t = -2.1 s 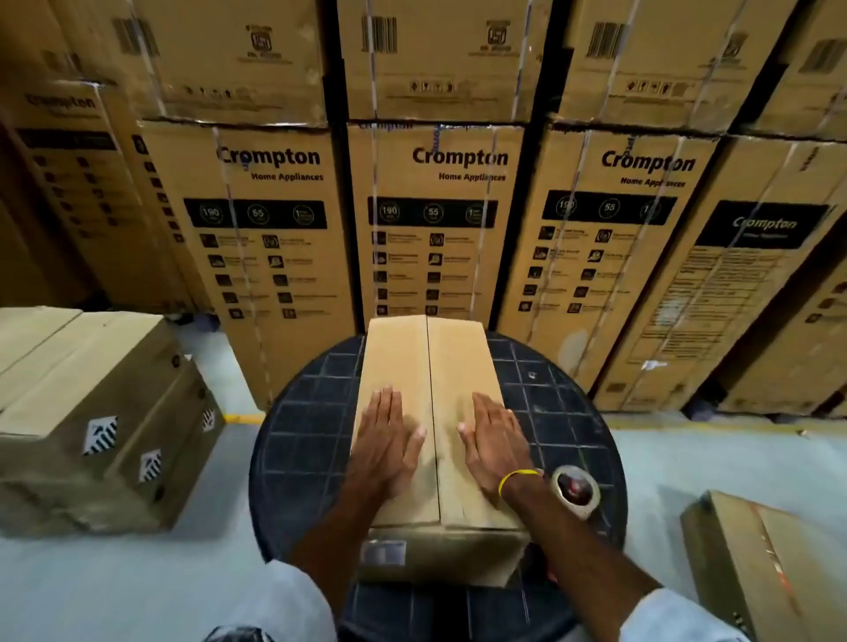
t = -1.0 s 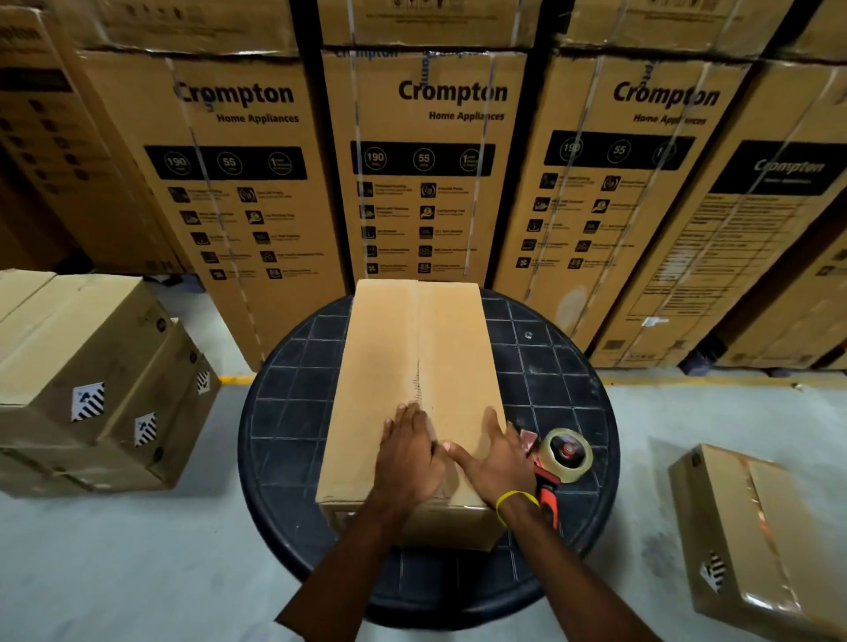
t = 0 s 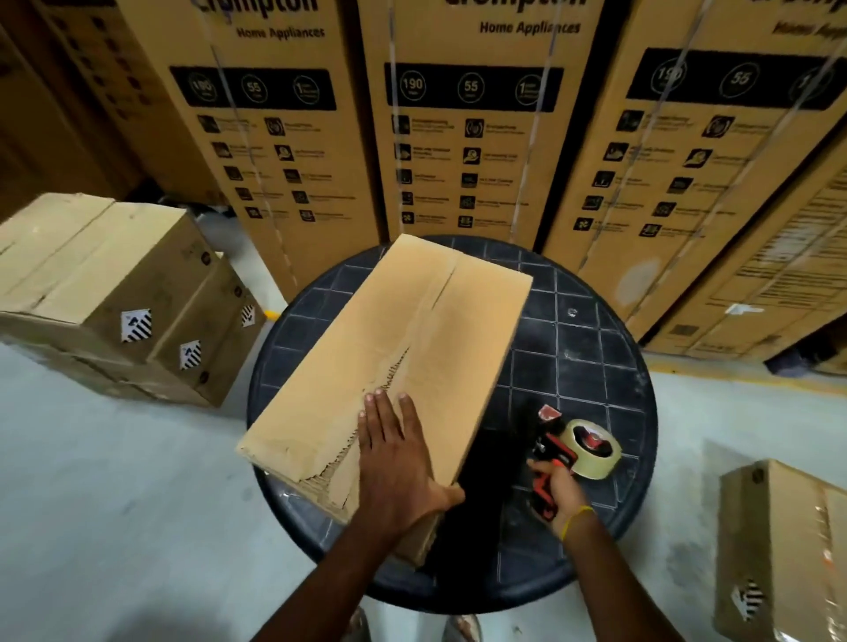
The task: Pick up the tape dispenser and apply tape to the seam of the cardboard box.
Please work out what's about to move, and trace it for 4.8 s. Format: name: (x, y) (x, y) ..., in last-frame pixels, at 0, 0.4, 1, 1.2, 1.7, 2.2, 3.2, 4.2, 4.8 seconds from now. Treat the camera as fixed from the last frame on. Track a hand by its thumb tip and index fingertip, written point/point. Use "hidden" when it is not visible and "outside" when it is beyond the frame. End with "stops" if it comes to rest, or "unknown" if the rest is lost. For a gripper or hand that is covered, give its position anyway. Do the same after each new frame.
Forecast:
plain brown cardboard box: (397, 368) (416, 390) (436, 400) (428, 398) (428, 398) (428, 398) (428, 398) (428, 398) (434, 392)
red tape dispenser with clear tape roll: (573, 451) (632, 342) (417, 332) (414, 347) (424, 396) (362, 337) (386, 351) (386, 354) (522, 369)
left hand: (466, 486)/(398, 393) (436, 542)/(402, 411) (321, 461)/(377, 373) (365, 411)/(376, 358) (325, 357)/(369, 373) (279, 340)/(280, 348) (273, 359)/(272, 370) (365, 411)/(343, 343) (386, 421)/(354, 344)
right hand: (530, 470)/(540, 477) (556, 392)/(575, 399) (405, 387)/(411, 398) (403, 401)/(407, 396) (361, 437)/(400, 447) (374, 382)/(368, 333) (406, 382)/(426, 375) (415, 386)/(430, 375) (546, 401)/(563, 386)

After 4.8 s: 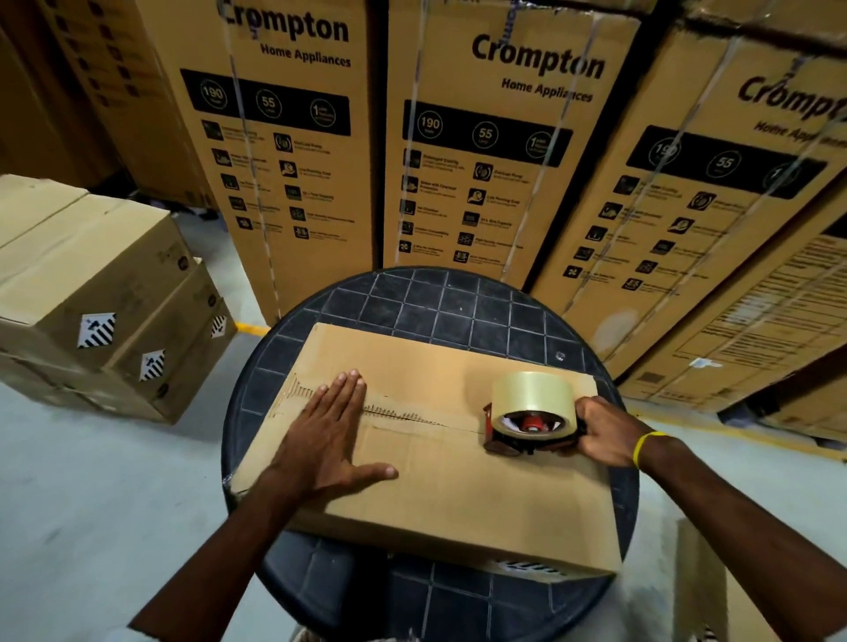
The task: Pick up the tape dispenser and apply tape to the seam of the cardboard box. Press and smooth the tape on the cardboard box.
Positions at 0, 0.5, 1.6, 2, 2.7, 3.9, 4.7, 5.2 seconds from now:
plain brown cardboard box: (439, 434) (428, 418) (409, 398) (425, 367) stops
red tape dispenser with clear tape roll: (529, 417) (507, 407) (588, 429) (522, 458) (570, 564) (585, 551) (565, 538) (565, 538)
left hand: (396, 466)/(362, 379) (487, 539)/(479, 407) (603, 536)/(529, 416) (482, 528)/(509, 422) (485, 507)/(506, 421) (547, 494)/(543, 496) (562, 483)/(549, 491) (500, 505)/(515, 436)
right hand: (554, 452)/(567, 436) (540, 450)/(545, 438) (622, 480)/(612, 461) (534, 516)/(553, 517) (578, 633)/(595, 626) (554, 546)/(552, 573) (534, 511)/(532, 507) (508, 491)/(505, 494)

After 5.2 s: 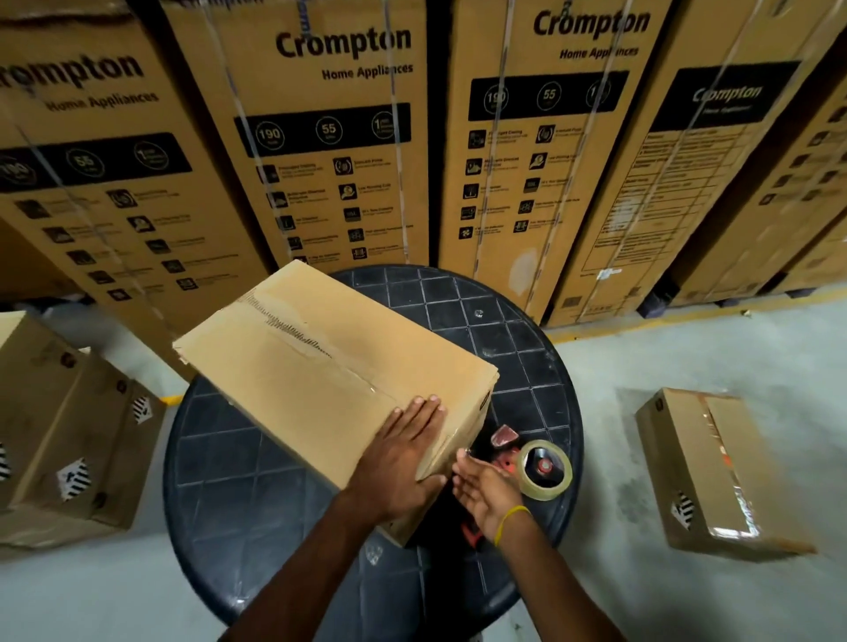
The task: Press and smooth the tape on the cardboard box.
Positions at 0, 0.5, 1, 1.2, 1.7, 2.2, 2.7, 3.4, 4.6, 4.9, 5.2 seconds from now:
plain brown cardboard box: (337, 371) (339, 371) (340, 372) (342, 371) (344, 378) (342, 379) (309, 384) (336, 403) (355, 374) (360, 375) (362, 376)
left hand: (445, 473)/(440, 406) (439, 468)/(452, 410) (435, 482)/(452, 410) (444, 470)/(451, 409) (438, 437)/(447, 404) (327, 358)/(331, 338) (302, 392)/(292, 363) (287, 417)/(314, 399) (372, 513)/(348, 441) (375, 515)/(345, 446) (371, 526)/(346, 445)
right hand: (453, 457)/(451, 461) (464, 468)/(458, 490) (485, 433)/(448, 453) (483, 418)/(451, 465) (438, 434)/(463, 422) (437, 439)/(460, 422) (441, 341)/(434, 334) (277, 470)/(316, 403) (376, 508)/(372, 419) (362, 519)/(380, 440) (387, 529)/(384, 448)

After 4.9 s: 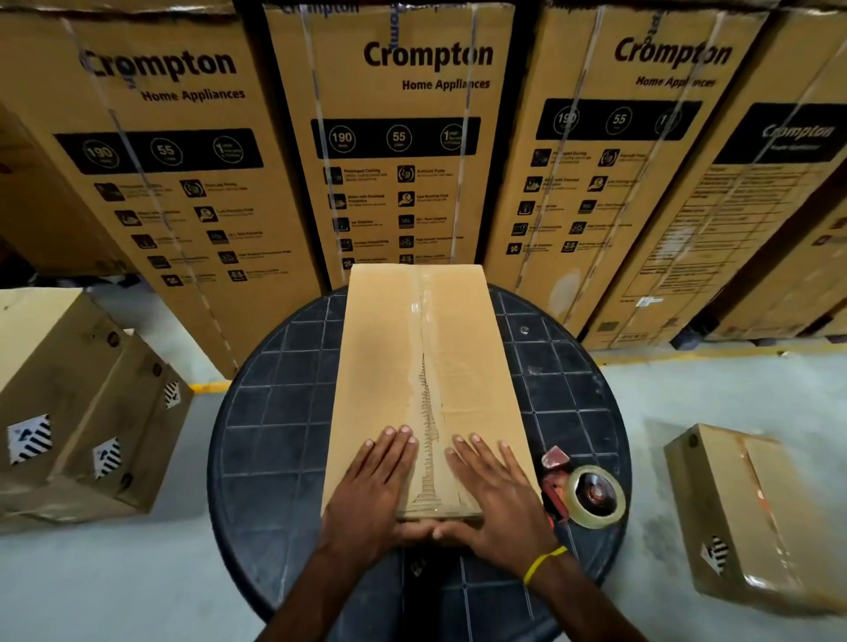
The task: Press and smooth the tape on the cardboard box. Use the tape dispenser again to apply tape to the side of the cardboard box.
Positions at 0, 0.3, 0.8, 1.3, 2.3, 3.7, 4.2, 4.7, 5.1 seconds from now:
red tape dispenser with clear tape roll: (580, 498) (580, 498) (580, 500) (587, 488) (537, 471) (537, 456) (538, 455) (538, 453) (529, 459)
left hand: (443, 526)/(408, 452) (436, 537)/(409, 451) (462, 532)/(411, 444) (466, 529)/(411, 442) (425, 443)/(456, 454) (331, 491)/(327, 494) (343, 487)/(355, 490) (337, 474)/(323, 472) (448, 558)/(458, 480)
right hand: (431, 529)/(447, 450) (451, 541)/(449, 458) (545, 512)/(548, 515) (554, 507)/(554, 505) (483, 537)/(502, 530) (563, 501)/(535, 464) unknown

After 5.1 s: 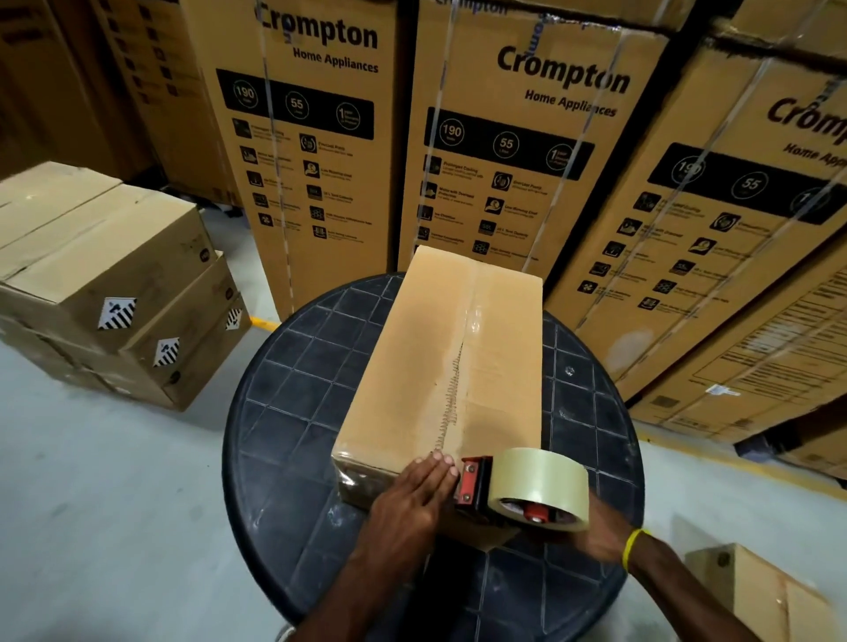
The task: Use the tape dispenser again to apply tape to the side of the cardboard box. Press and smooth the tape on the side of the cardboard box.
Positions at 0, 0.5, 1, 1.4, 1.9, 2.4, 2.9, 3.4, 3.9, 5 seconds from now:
plain brown cardboard box: (457, 364) (454, 373) (458, 367) (454, 373) (442, 374) stops
red tape dispenser with clear tape roll: (525, 494) (595, 519) (619, 538) (628, 541) (640, 538) (629, 535) (610, 512) (622, 567) (610, 557) (601, 562)
left hand: (411, 552)/(447, 483) (412, 521)/(449, 480) (506, 520)/(508, 489) (563, 513)/(556, 508) (573, 513)/(565, 506) (576, 510)/(566, 508) (568, 526)/(560, 519) (574, 510)/(570, 513) (571, 517)/(562, 509) (507, 534)/(547, 475)
right hand: (533, 548)/(536, 491) (605, 561)/(597, 509) (642, 577)/(634, 548) (661, 584)/(650, 551) (656, 576)/(660, 534) (665, 583)/(654, 557) (654, 571)/(649, 567) (703, 604)/(702, 625) (567, 550)/(560, 563) (546, 524)/(553, 535)

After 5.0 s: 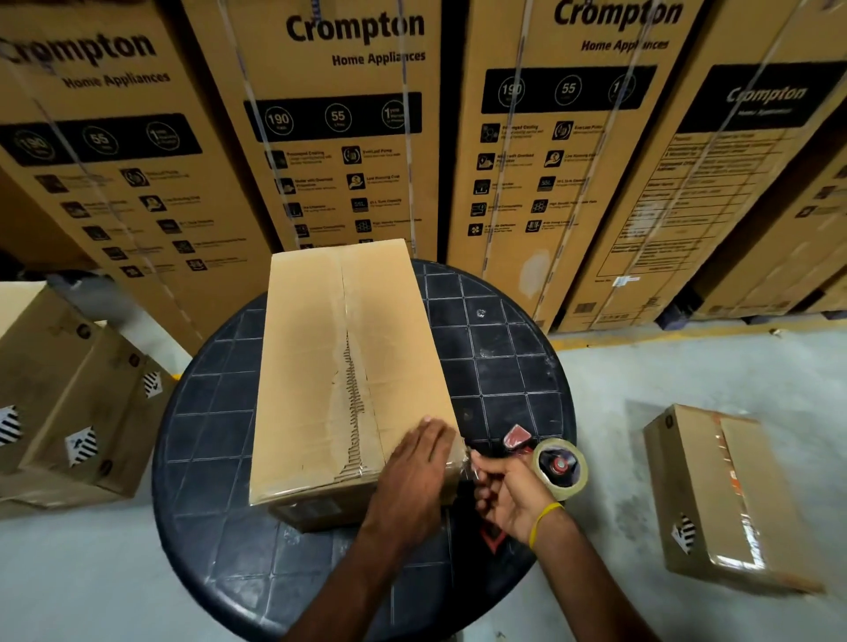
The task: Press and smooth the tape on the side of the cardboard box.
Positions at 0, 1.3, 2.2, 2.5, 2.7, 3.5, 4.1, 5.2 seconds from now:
left hand: (432, 485)/(451, 419) (438, 475)/(441, 462) (396, 510)/(411, 484) (396, 500)/(409, 486) (415, 497)/(407, 477) (360, 509)/(347, 454) (226, 481)/(219, 474) (246, 501)/(254, 516)
right hand: (466, 462)/(472, 469) (486, 521)/(469, 503) (414, 482)/(436, 508) (415, 487)/(416, 445) (415, 495)/(416, 450) (389, 489)/(415, 462) (322, 495)/(328, 446) (319, 496)/(325, 448)

